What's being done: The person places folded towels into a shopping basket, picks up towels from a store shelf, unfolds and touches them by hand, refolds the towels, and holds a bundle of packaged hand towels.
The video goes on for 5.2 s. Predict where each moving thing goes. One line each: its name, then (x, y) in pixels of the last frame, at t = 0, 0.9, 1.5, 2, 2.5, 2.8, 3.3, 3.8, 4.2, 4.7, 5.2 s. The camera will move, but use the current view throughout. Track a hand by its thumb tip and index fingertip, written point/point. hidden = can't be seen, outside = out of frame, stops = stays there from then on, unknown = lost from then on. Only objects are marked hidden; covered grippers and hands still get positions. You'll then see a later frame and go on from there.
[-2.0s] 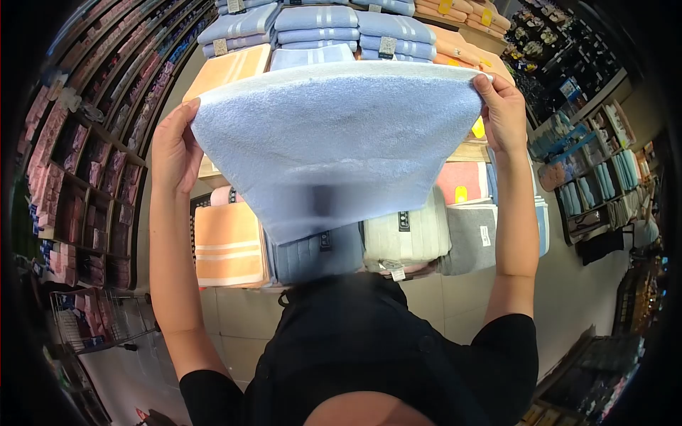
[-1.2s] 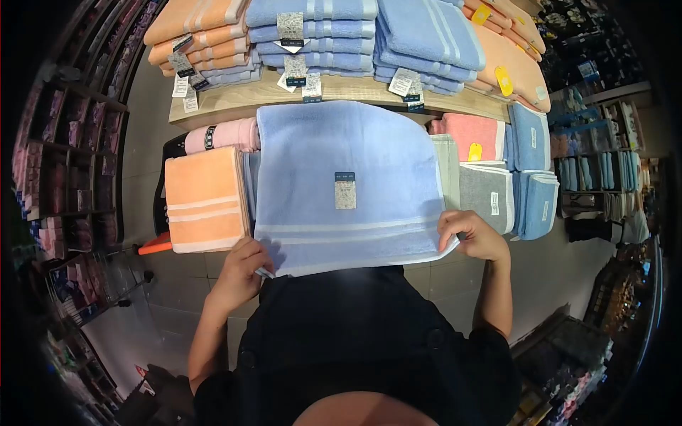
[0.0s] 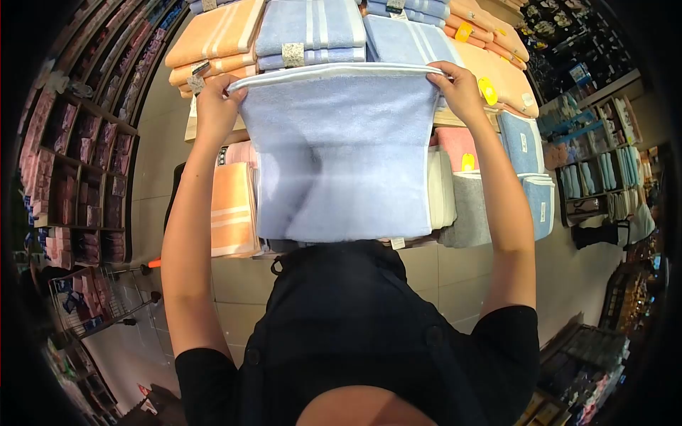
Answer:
light blue towel with white stripes: (343, 154) (343, 196) (342, 193) (339, 165) (348, 190) (354, 188) (354, 188) (353, 192) (326, 182) (302, 192) (298, 189)
left hand: (242, 91)/(239, 87) (257, 236)/(262, 228) (270, 239)/(277, 218) (235, 132)/(236, 127) (259, 164)/(248, 149) (334, 188)/(330, 158) (327, 192)/(297, 164) (363, 207)/(362, 175) (335, 227)/(326, 194) (319, 266)/(313, 242) (329, 228)/(319, 184)
right hand: (430, 77)/(428, 71) (432, 225)/(422, 219) (424, 220)/(417, 205) (438, 106)/(441, 101) (420, 139)/(426, 130) (332, 192)/(342, 157) (397, 186)/(418, 159) (415, 178)/(427, 165) (336, 167)/(335, 162) (290, 174)/(294, 160) (335, 169)/(341, 158)

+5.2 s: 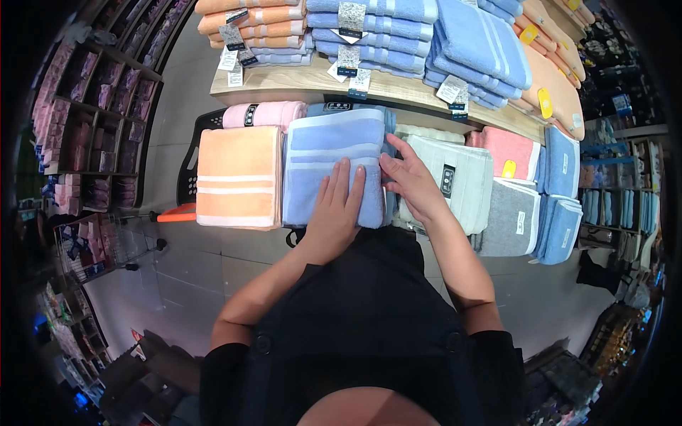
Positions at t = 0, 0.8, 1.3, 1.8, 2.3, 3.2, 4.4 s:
light blue towel with white stripes: (335, 168) (324, 187) (272, 158) (248, 163) (207, 172) (229, 172) (221, 171)
peach towel with white stripes: (240, 4) (240, 4) (240, 4) (240, 4) (240, 4) (240, 4) outside
left hand: (361, 216)/(360, 168) (241, 183)/(282, 168) (248, 191)/(239, 166) (248, 227)/(250, 174) (172, 238)/(164, 168) (192, 193)/(183, 172) (243, 172)/(220, 145)
right hand: (382, 155)/(386, 141) (379, 169)/(371, 150) (323, 187)/(325, 146) (285, 256)/(251, 217) (238, 153)/(247, 112) (306, 185)/(295, 161) outside

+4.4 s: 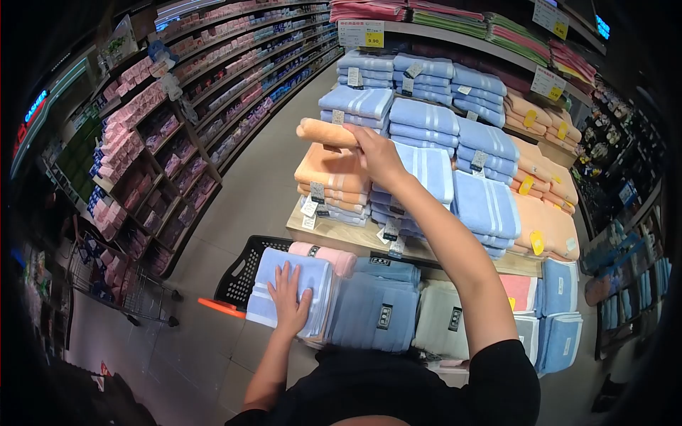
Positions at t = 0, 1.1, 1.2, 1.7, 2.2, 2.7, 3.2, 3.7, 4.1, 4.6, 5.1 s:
peach towel with white stripes: (328, 133) (393, 296) (393, 297) (419, 307) (419, 320) (436, 276) (418, 310) (420, 309) (423, 309) (420, 318) (421, 301)
left hand: (312, 291)/(299, 267) (387, 323)/(402, 295) (392, 326)/(403, 295) (353, 299)/(368, 272) (377, 291)/(373, 266) (365, 285)/(370, 281) (356, 334)/(366, 326) (358, 309)/(362, 306) (412, 273)/(410, 255) (418, 261)/(423, 271) (381, 248)/(373, 243)
right hand: (361, 149)/(346, 126) (390, 331)/(407, 295) (393, 333)/(409, 294) (490, 319)/(491, 289) (466, 301)/(480, 280) (497, 313)/(503, 310) (468, 347)/(466, 335) (474, 322)/(474, 317) (454, 288)/(464, 268) (425, 275)/(428, 277) (461, 277)/(469, 267)

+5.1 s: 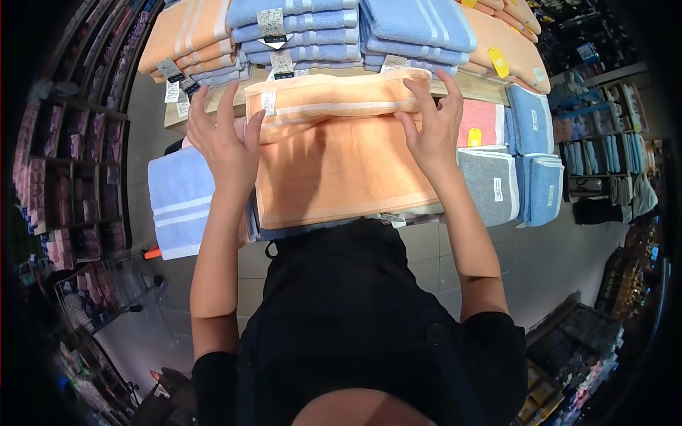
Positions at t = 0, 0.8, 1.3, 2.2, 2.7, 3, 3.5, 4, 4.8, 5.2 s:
peach towel with white stripes: (343, 158) (343, 154) (332, 152) (326, 159) (327, 158) (326, 163) (339, 151) (338, 150) (419, 24) outside
left hand: (251, 99)/(235, 98) (274, 123)/(272, 102) (286, 111)/(302, 94) (279, 202)/(279, 186) (232, 182)/(235, 159) (229, 209)/(234, 193) (250, 86)/(250, 83) (255, 106)/(256, 100) unknown
right hand: (399, 107)/(409, 91) (415, 139)/(411, 127) (374, 159)/(377, 130) (419, 185)/(412, 153) (456, 200)/(451, 177) (473, 203)/(470, 197) (408, 75)/(413, 73) (406, 80)/(412, 76) unknown

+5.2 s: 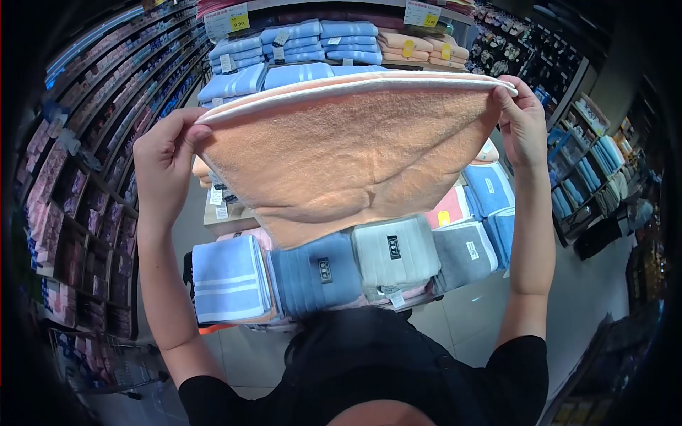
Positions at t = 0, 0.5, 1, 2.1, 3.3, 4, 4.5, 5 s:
peach towel with white stripes: (346, 152) (358, 192) (358, 182) (355, 254) (360, 236) (367, 251) (347, 214) (380, 236)
left hand: (203, 119)/(205, 116) (213, 119)/(215, 119) (165, 138)/(178, 145) (289, 296)/(291, 289) (260, 240)/(267, 225) (313, 244)/(310, 237) (354, 236)/(340, 206) (334, 258)/(318, 242)
right hand: (498, 85)/(493, 78) (492, 116)/(487, 109) (537, 131)/(530, 119) (434, 266)/(431, 260) (456, 183)/(461, 163) (411, 230)/(418, 216) (344, 230)/(358, 206) (397, 225)/(392, 214)

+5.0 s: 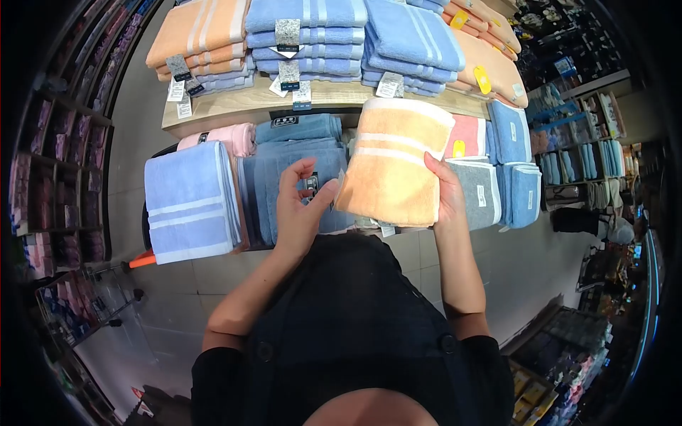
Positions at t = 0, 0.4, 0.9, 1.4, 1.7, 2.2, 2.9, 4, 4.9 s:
peach towel with white stripes: (396, 163) (384, 176) (309, 160) (265, 181) (226, 125) (175, 198) (188, 194) (204, 200) (204, 200)
left hand: (332, 187)/(311, 159) (343, 195)/(345, 170) (210, 248)/(240, 181) (186, 210)/(199, 178) (168, 196)/(149, 182) (149, 267)/(142, 207) (142, 247)/(129, 216) (203, 219)/(178, 183) (151, 232)/(174, 224)
right hand: (425, 157)/(417, 137) (421, 179)/(417, 145) (348, 145)/(340, 118) (292, 180)/(276, 135) (204, 154)/(209, 98) (183, 195)/(183, 130) (192, 205)/(193, 178) (192, 216)/(182, 164) (182, 219)/(180, 165)

